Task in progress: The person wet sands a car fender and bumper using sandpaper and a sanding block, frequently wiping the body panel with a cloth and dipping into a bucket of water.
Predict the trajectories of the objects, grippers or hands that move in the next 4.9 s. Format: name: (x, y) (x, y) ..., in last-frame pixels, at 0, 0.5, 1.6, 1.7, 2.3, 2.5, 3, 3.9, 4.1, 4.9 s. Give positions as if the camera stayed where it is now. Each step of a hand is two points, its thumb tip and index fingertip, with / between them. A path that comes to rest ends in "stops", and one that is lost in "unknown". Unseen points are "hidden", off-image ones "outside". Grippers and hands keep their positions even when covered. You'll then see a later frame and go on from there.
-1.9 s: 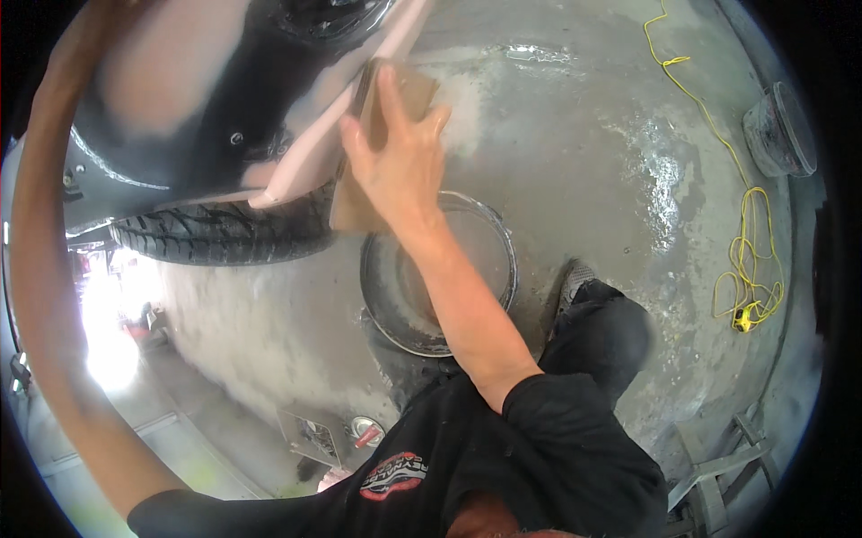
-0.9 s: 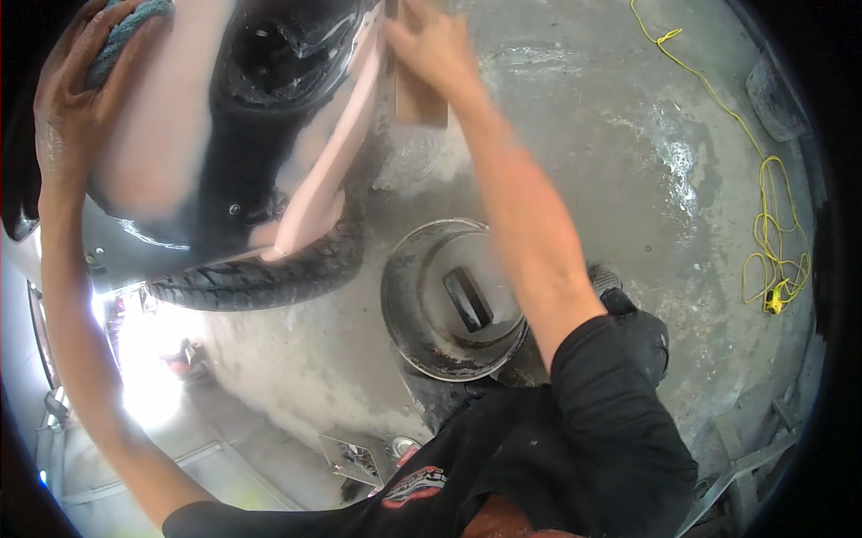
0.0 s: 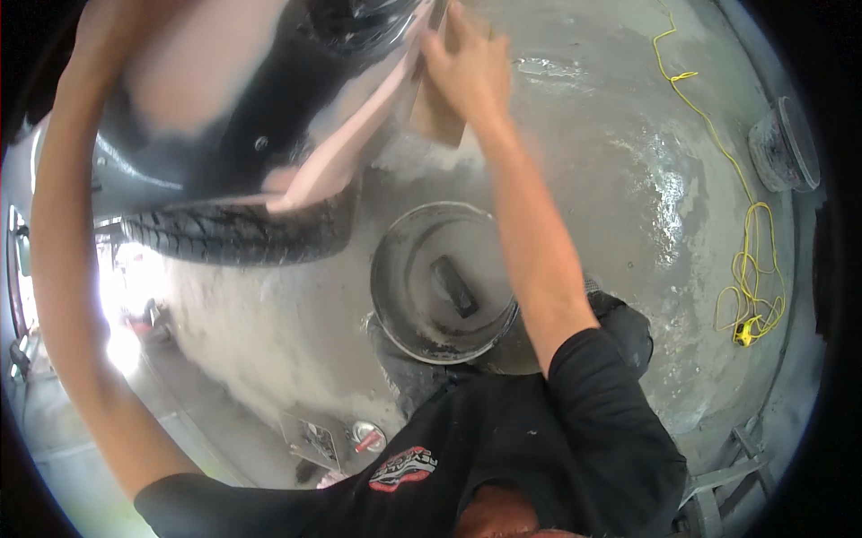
long sanding block wrapped in brown sandpaper: (444, 74) (446, 184) (468, 142) (462, 144) (383, 161) (321, 202) (328, 224) (400, 147) (353, 193) (388, 154)
small blue cloth: hidden hidden (392, 243) (393, 242) (409, 236) (411, 237) (415, 239) (411, 241) (409, 241) (402, 239)
right hand: (425, 38)/(454, 8) (444, 149)/(481, 114) (475, 110)/(491, 93) (466, 113)/(486, 92) (367, 118)/(425, 86) (309, 176)/(361, 133) (305, 184)/(348, 139) (362, 117)/(410, 80) (336, 148)/(378, 106) (359, 131)/(401, 88)

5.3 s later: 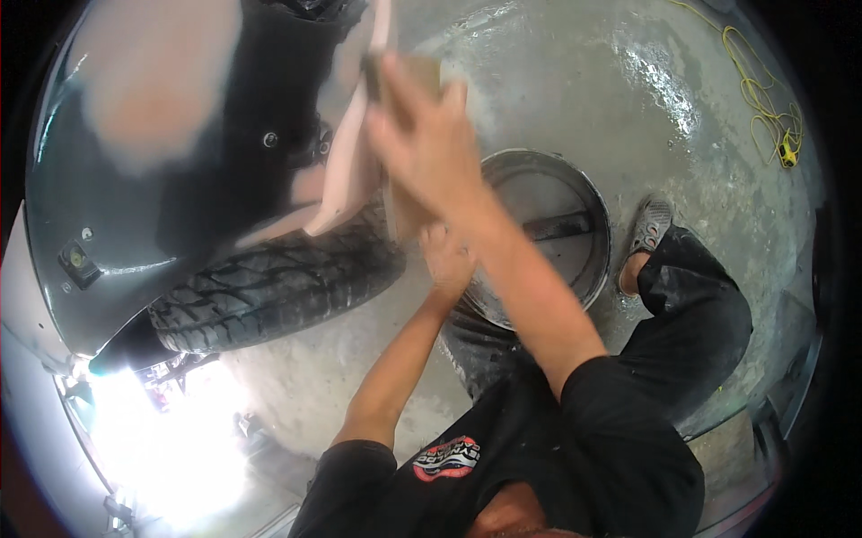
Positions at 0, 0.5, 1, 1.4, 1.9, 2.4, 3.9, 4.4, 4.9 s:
long sanding block wrapped in brown sandpaper: (407, 145) (401, 178) (402, 219) (410, 222) (406, 182) (396, 242) (432, 159) (395, 242) (404, 223)
left hand: (477, 231)/(470, 212) (487, 225)/(481, 208) (489, 228)/(483, 210) (490, 228)/(485, 207) (486, 220)/(480, 204) (487, 224)/(481, 206) (495, 227)/(486, 208) (493, 229)/(482, 206) (487, 222)/(481, 203)
right hand: (380, 108)/(401, 51) (369, 159)/(390, 89) (362, 207)/(375, 138) (368, 199)/(381, 131) (362, 182)/(376, 112) (368, 252)/(354, 198) (386, 158)/(399, 93) (372, 223)/(366, 167) (367, 214)/(363, 155)

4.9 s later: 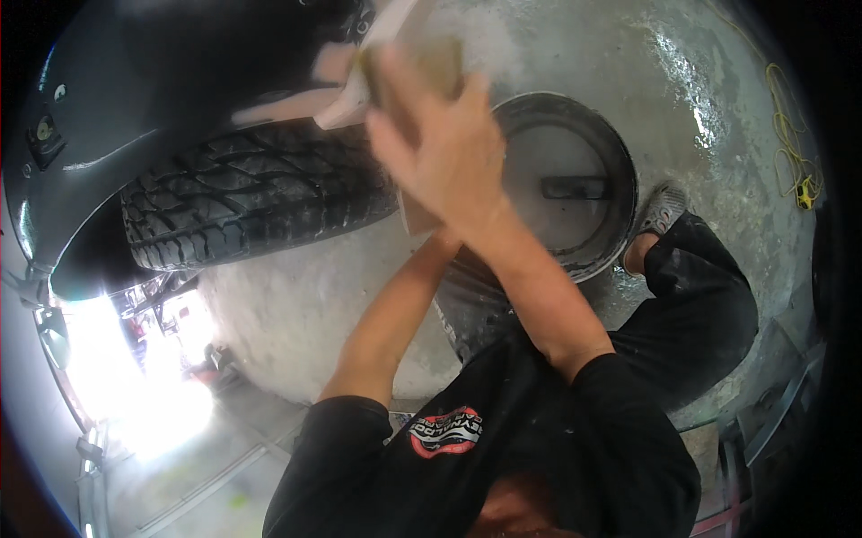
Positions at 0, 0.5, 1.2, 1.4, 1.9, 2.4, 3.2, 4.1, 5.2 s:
long sanding block wrapped in brown sandpaper: (422, 134) (409, 137) (422, 110) (408, 108) (446, 56) outside (456, 146) (569, 30) (563, 51)
small blue cloth: (487, 154) (490, 156) (498, 156) (491, 155) (492, 160) (492, 165) hidden outside (363, 136)
left hand: (498, 163)/(494, 142) (497, 169)/(493, 150) (498, 162)/(495, 144) (498, 164)/(495, 147) (505, 173)/(497, 153) (494, 182)/(497, 159) (518, 231)/(513, 219) outside (336, 177)/(353, 101)
right hand: (380, 120)/(388, 52) (375, 113)/(394, 40) (370, 69)/(415, 4) (378, 70)/(422, 7) (431, 19)/outside outside (416, 161)/(407, 73) outside (562, 3)/outside

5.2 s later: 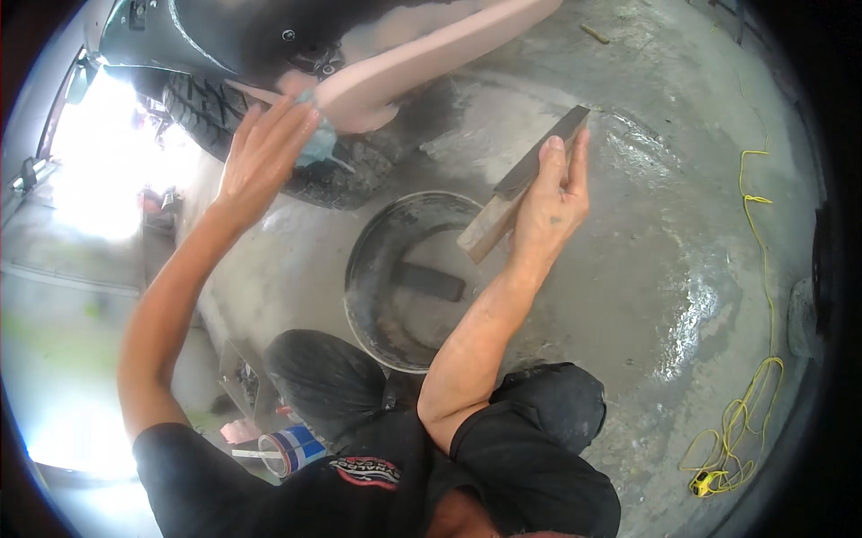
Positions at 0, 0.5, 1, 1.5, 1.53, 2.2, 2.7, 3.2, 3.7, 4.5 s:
long sanding block wrapped in brown sandpaper: (525, 184) (536, 193) (511, 188) (438, 184) (426, 184) (341, 157) (295, 176) (323, 159) (427, 117) (292, 211)
small blue cloth: (310, 137) (408, 176) (313, 202) (389, 229) (395, 234) (431, 251) (409, 245) (423, 248) stops
left hand: (278, 150)/(317, 109) (414, 122)/(440, 38) (308, 156)/(325, 80) (377, 243)/(385, 203) (383, 247)/(393, 209) (407, 258)/(415, 227) (408, 253)/(415, 231) (416, 259)/(423, 235) (415, 259)/(423, 238) (417, 256)/(426, 227)
right hand: (555, 140)/(577, 136) (560, 147)/(588, 146) (527, 139)/(561, 133) (434, 147)/(496, 116) (421, 148)/(487, 113) (310, 128)/(374, 93) (285, 142)/(335, 108) (316, 111)/(384, 87) (404, 76)/(478, 59) (289, 215)/(297, 159)

